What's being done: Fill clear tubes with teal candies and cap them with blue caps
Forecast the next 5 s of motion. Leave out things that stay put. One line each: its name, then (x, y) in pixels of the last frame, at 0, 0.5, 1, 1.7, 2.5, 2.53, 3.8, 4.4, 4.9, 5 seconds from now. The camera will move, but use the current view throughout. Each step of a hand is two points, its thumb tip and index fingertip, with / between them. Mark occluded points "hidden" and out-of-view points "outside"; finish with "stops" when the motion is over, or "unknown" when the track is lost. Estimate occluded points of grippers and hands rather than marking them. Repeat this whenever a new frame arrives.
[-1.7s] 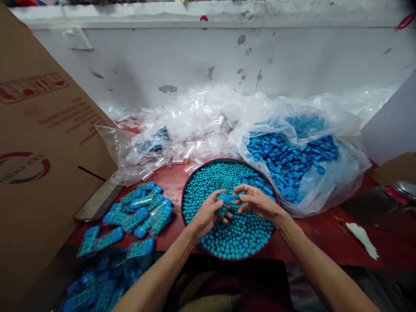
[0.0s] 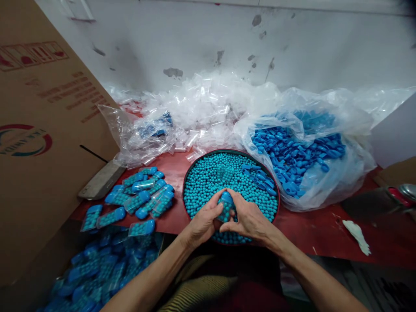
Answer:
clear tube of teal candies: (224, 210) (226, 214) (227, 213) (139, 212) stops
blue cap: (226, 198) (225, 202) (225, 201) (148, 208) stops
clear tube of teal candies: hidden hidden hidden (212, 181) (221, 188) (221, 188) (225, 197) (226, 194) (229, 203) (228, 204)
blue cap: hidden hidden hidden hidden (246, 166) (247, 166) (232, 193) (230, 189) (228, 193) (228, 194)
left hand: (225, 204)/(228, 190) (231, 207)/(229, 199) (231, 205)/(229, 198) (211, 182)/(213, 175) (225, 186)/(223, 184) (225, 187)/(224, 184) (230, 195)/(230, 186) (230, 197)/(229, 182) (232, 196)/(231, 191) (232, 195)/(230, 192)
right hand: (221, 230)/(225, 191) (224, 225)/(224, 197) (219, 223)/(225, 194) (229, 177)/(227, 167) (250, 168)/(248, 170) (250, 170)/(247, 171) (233, 195)/(231, 200) (236, 187)/(228, 183) (222, 214)/(225, 187) (221, 215)/(224, 189)

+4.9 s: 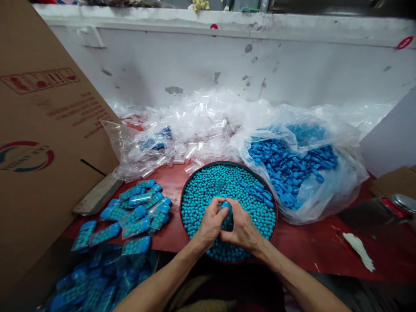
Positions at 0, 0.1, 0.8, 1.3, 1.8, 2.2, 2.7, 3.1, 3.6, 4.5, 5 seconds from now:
clear tube of teal candies: (227, 217) (226, 218) (193, 225) (169, 229) stops
blue cap: (226, 206) (226, 207) (198, 216) (177, 223) stops
clear tube of teal candies: hidden hidden (218, 183) (216, 180) (219, 185) (218, 184) (221, 196) (221, 197) (224, 199) (220, 213) (224, 217)
blue cap: hidden hidden hidden hidden (246, 202) (243, 192) (237, 183) (238, 195) (231, 196) (225, 207) (228, 212)
left hand: (230, 209)/(229, 204) (229, 208)/(228, 205) (156, 195)/(151, 185) (222, 184)/(218, 177) (224, 186)/(221, 182) (221, 186)/(221, 184) (227, 196)/(228, 194) (224, 198)/(225, 195) (227, 201)/(226, 188) (225, 208)/(227, 199) (226, 219)/(229, 207)
right hand: (220, 228)/(223, 200) (219, 230)/(222, 202) (245, 181)/(245, 173) (241, 182)/(241, 175) (245, 188)/(243, 184) (246, 198)/(247, 196) (233, 188)/(231, 184) (240, 199)/(234, 195) (231, 196)/(225, 195) (234, 214)/(223, 213) (232, 216)/(226, 207)

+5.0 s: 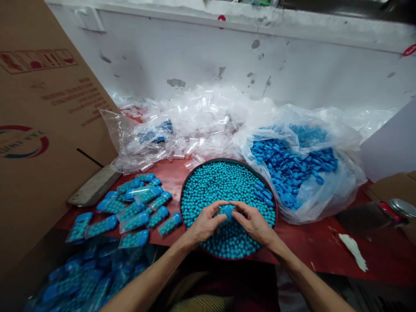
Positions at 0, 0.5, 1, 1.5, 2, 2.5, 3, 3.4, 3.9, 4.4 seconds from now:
clear tube of teal candies: (226, 214) (224, 215) (225, 214) (223, 215) (224, 217) (222, 216) (224, 213) (226, 223) (210, 211) (162, 202)
blue cap: (229, 210) (228, 211) (230, 208) (228, 211) (226, 213) (224, 211) (226, 208) (226, 211) (212, 203) (167, 196)
left hand: (227, 216)/(230, 204) (227, 222)/(229, 203) (227, 220)/(228, 201) (230, 223)/(228, 202) (231, 223)/(232, 208) (229, 214)/(226, 205) (228, 217)/(228, 200) (231, 214)/(232, 209) (210, 208)/(212, 200) (174, 225)/(178, 210)
right hand: (233, 213)/(227, 204) (233, 212)/(226, 209) (234, 209)/(229, 205) (233, 215)/(226, 208) (233, 218)/(226, 212) (232, 217)/(226, 209) (233, 217)/(227, 202) (220, 236)/(223, 206) (217, 232)/(222, 200) (224, 242)/(216, 228)

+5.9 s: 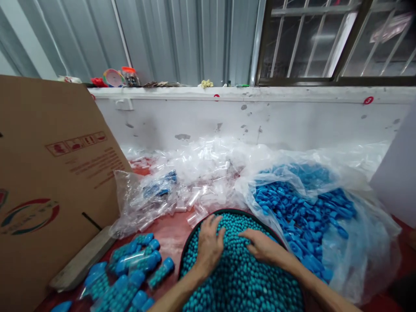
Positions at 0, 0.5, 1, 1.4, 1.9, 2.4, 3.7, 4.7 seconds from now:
bunch of empty clear tubes: hidden (213, 196) (218, 194) (227, 204) (229, 215) (234, 220) stops
empty clear tube: hidden hidden hidden hidden hidden (221, 242) (232, 267) (237, 300)
empty clear tube: hidden hidden hidden hidden hidden (239, 246) (238, 264) (240, 293)
right hand: (248, 245)/(237, 235) (223, 195)/(229, 191) (224, 185)/(223, 183) (233, 196)/(231, 190) (237, 214)/(235, 206) (246, 251)/(241, 243) (236, 278)/(236, 250) outside/(234, 290)

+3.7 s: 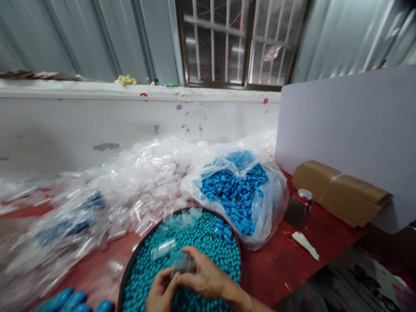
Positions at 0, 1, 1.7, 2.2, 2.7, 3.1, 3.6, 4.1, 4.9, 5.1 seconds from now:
empty clear tube: (178, 267) (184, 295) (178, 311) outside (167, 293) (173, 285) (182, 296) (194, 306) (184, 282) (180, 287)
empty clear tube: (184, 261) (186, 286) (180, 299) (180, 305) (187, 264) (177, 276) (184, 289) hidden hidden hidden
left hand: (181, 268)/(177, 266) (192, 303)/(192, 286) outside/(190, 290) outside/(190, 290) (175, 293)/(178, 278) (179, 284)/(169, 263) (184, 308)/(185, 285) outside/(193, 298) (185, 296)/(186, 274) (188, 291)/(183, 263)
right hand: (179, 276)/(180, 250) (188, 307)/(179, 288) (188, 301)/(178, 298) outside (196, 257)/(195, 254) (178, 293)/(179, 290) (195, 296)/(190, 306) (192, 292)/(192, 302) (193, 247)/(193, 240) (191, 262)/(193, 256)

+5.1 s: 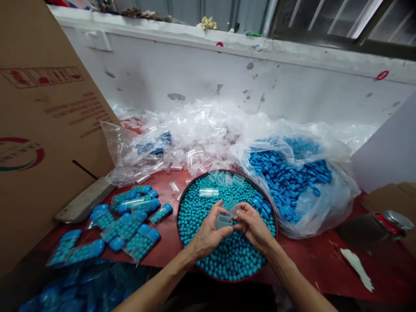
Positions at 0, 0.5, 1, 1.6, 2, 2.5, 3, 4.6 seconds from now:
empty clear tube: (224, 223) (223, 229) (223, 225) (226, 232) (226, 245) (223, 245) (222, 240) hidden
left hand: (231, 229)/(228, 208) (229, 237)/(226, 221) (230, 237)/(227, 216) (229, 239)/(227, 217) (221, 255)/(228, 236) (216, 257)/(223, 229) (217, 250)/(224, 227) unknown
right hand: (237, 210)/(236, 207) (238, 210)/(234, 213) (237, 201)/(233, 196) (234, 224)/(227, 215) (230, 232)/(230, 231) (237, 182)/(233, 180) (241, 189)/(238, 186) (222, 217)/(219, 204)

